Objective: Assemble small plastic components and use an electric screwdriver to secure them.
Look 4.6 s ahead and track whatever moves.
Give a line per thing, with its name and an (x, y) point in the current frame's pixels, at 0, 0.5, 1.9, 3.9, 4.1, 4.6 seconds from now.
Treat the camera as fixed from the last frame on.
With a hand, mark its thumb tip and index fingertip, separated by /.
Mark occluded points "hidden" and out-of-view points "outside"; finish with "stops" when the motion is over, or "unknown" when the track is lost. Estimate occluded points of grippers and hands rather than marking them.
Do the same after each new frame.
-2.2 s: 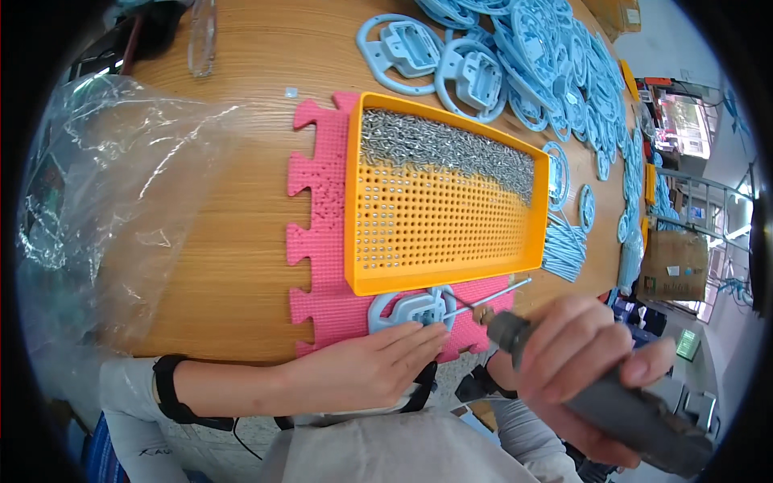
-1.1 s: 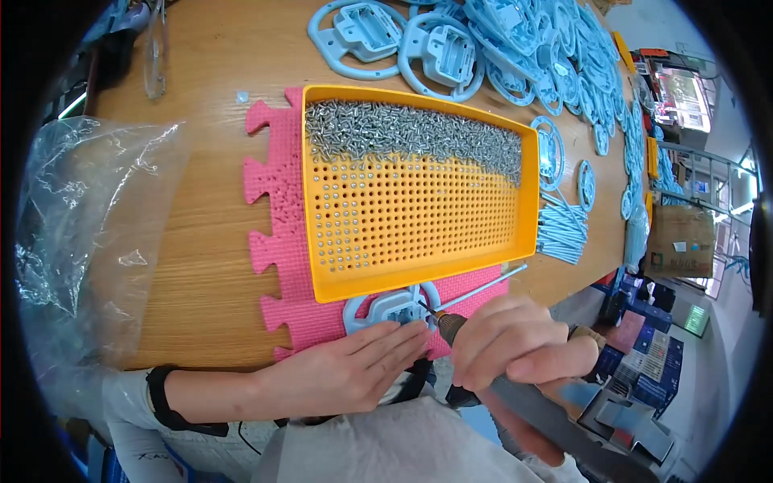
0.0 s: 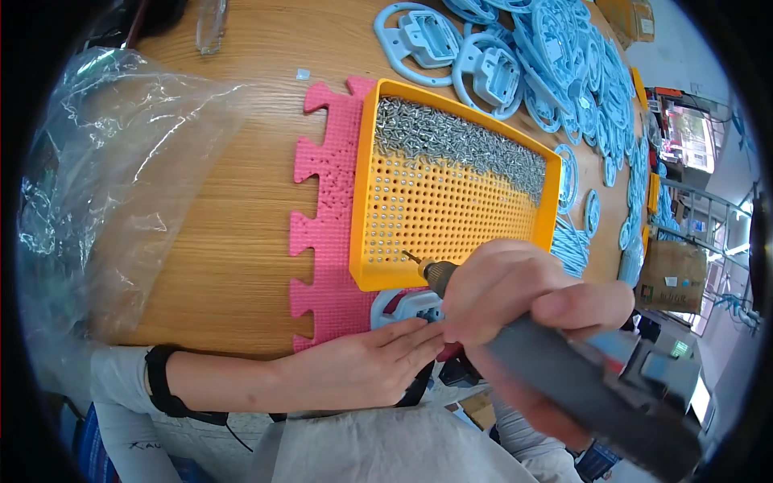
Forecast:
gray electric screwdriver: (568, 374) (568, 414) (581, 409) (493, 465) (437, 403) (565, 444)
left hand: (395, 372)/(432, 339) (395, 372)/(430, 342) (395, 373)/(430, 343) (416, 386)/(443, 350) (419, 389)/(450, 350) (406, 387)/(424, 349)
right hand: (567, 461)/(590, 306) (565, 447)/(588, 397) outside/(612, 409) (452, 449)/(475, 437) (446, 463)/(460, 431) outside/(580, 456)

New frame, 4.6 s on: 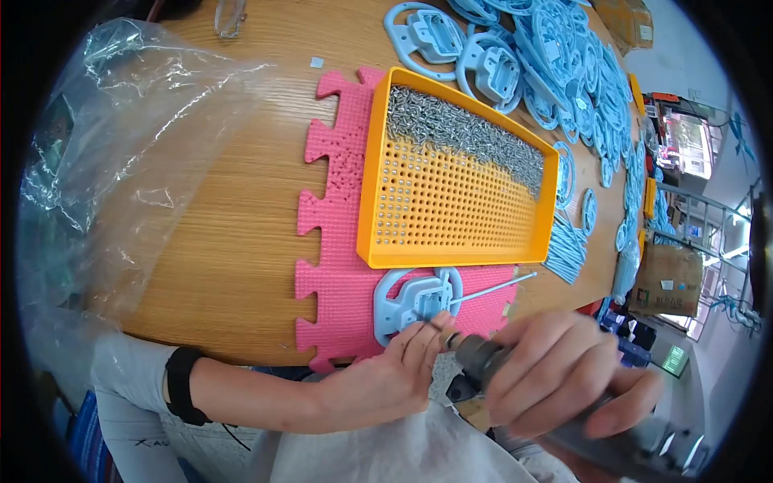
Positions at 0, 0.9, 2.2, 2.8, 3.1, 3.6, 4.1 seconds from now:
gray electric screwdriver: (580, 417) (582, 339) (491, 451) (587, 428) (598, 340) (580, 341) (606, 354)
left hand: (407, 378)/(427, 340) (405, 377)/(429, 335) (395, 351)/(438, 332) (402, 347)/(436, 334) (408, 347)/(436, 331) (407, 348)/(437, 330) (412, 355)/(444, 313)
right hand: outside/(599, 423) (576, 446)/(572, 258) (454, 437)/(474, 433) outside/(609, 436) (600, 454)/(632, 278) (567, 450)/(590, 273) (614, 459)/(657, 295)

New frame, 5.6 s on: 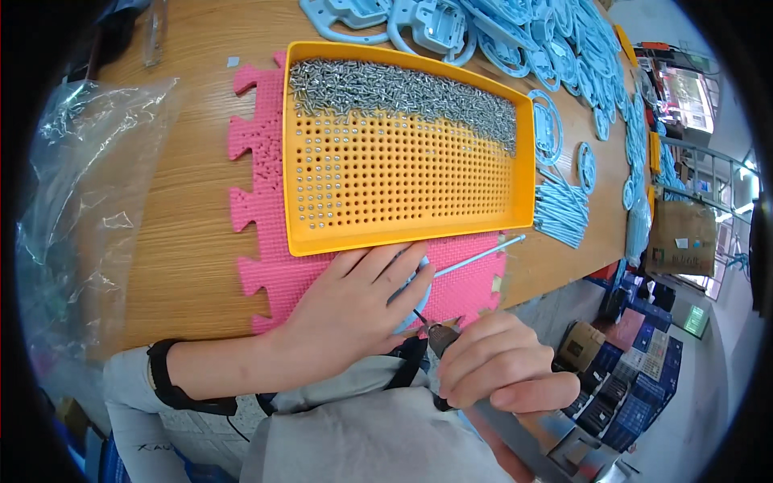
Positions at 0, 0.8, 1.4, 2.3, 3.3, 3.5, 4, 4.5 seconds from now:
gray electric screwdriver: (531, 417) (580, 309) (557, 283) (596, 371) (580, 369) (617, 370) (655, 339) (632, 337)
blue plastic wheel with rod: (401, 290) (384, 287) (378, 277) (380, 275) (381, 272) (377, 275) (299, 399) hidden
left hand: (396, 337)/(429, 273) (400, 339)/(423, 277) (401, 329)/(424, 280) (402, 329)/(431, 287) (408, 327)/(428, 287) (406, 327)/(428, 284) (321, 427)/(325, 375) (183, 380)/(174, 356)
right hand: (490, 421)/(494, 391) (570, 474)/(572, 204) (580, 443)/(466, 152) (595, 444)/(599, 328) (566, 427)/(547, 317) (578, 418)/(533, 311) (631, 314)/(603, 231) (594, 296)/(572, 220)

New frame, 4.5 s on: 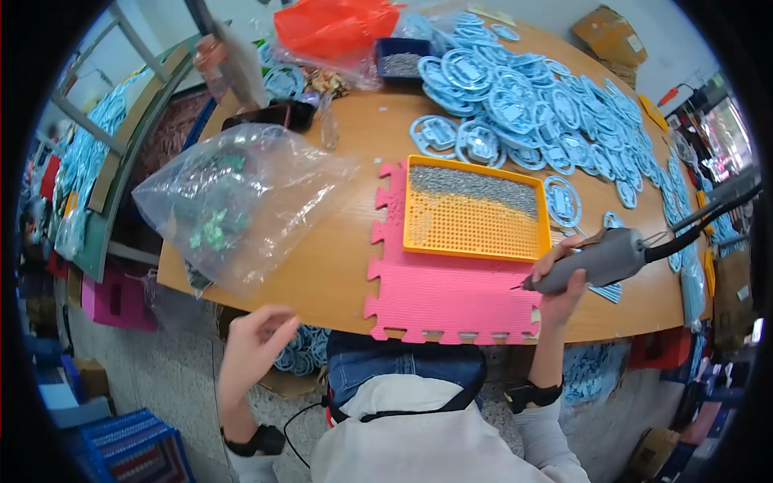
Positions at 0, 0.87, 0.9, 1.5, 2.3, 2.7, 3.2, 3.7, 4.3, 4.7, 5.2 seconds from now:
gray electric screwdriver: (589, 263) (550, 235) (545, 231) (552, 231) (580, 240) (590, 229) stops
yellow screw tray: (475, 210) (456, 209) (454, 206) (470, 210) (473, 204) stops
blue plastic wheel: (435, 135) (435, 135) (435, 135) (435, 135) (435, 135) (414, 123) (433, 309) (437, 291) (411, 295) stops
left hand: (293, 324)/(293, 311) (380, 204)/(383, 202) (374, 205)/(377, 203) (370, 199)/(370, 202) (409, 162)/(399, 144) (415, 133)/(414, 105) (408, 271)/(423, 288) (405, 298)/(386, 268) (205, 293)/(235, 288) (184, 274)/(226, 256) (197, 258)/(229, 249)
right hand: (581, 274)/(565, 239) (496, 253)/(510, 228) (489, 250)/(507, 221) (495, 248)/(515, 223) (517, 265)/(527, 224) (558, 265)/(549, 215) (578, 292)/(586, 288) (569, 323)/(575, 313) (277, 180)/(295, 145) (395, 175)/(366, 172) (261, 143)/(300, 151)

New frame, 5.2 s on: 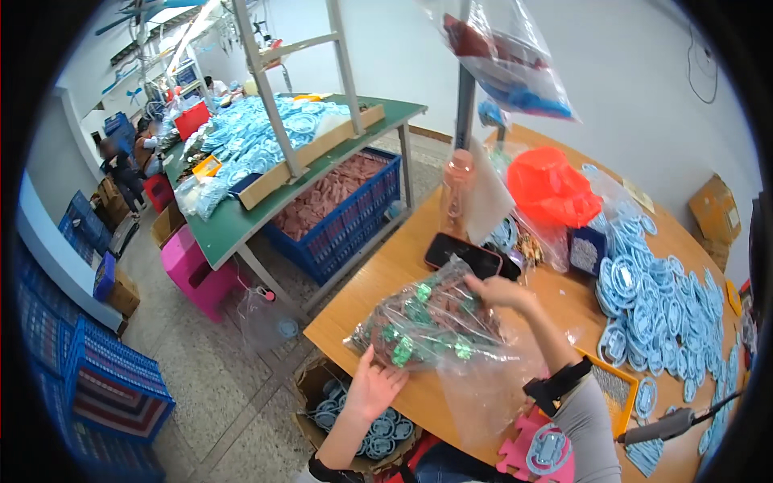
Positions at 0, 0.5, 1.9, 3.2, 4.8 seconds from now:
clear plastic bag of circuit boards: (437, 336) (422, 324) (430, 325) (436, 326) (434, 313)
left hand: (370, 346)/(395, 349) (394, 355)/(396, 343) (370, 334)/(392, 318) (370, 327)/(420, 314) (426, 345)/(442, 331)
right hand: (465, 279)/(483, 296) (466, 279)/(463, 275) (463, 240)/(443, 275) (476, 235)/(452, 287) (495, 291)/(490, 305)

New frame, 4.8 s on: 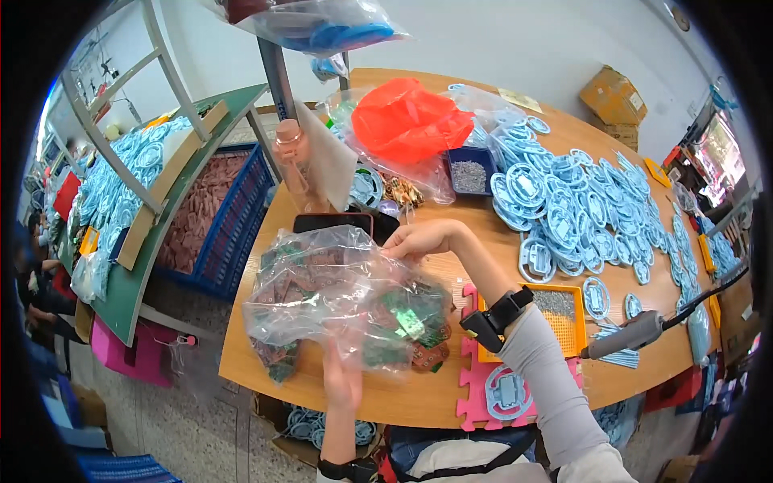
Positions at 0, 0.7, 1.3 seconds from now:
clear plastic bag of circuit boards: (326, 299) (316, 300) (297, 302)
pile of green circuit boards: (411, 326) (438, 317) (438, 317)
left hand: (330, 340)/(342, 316) (347, 328)/(357, 313) (341, 337)/(343, 323)
right hand: (381, 252)/(382, 268) (356, 271)/(370, 278) (329, 303)/(333, 300)

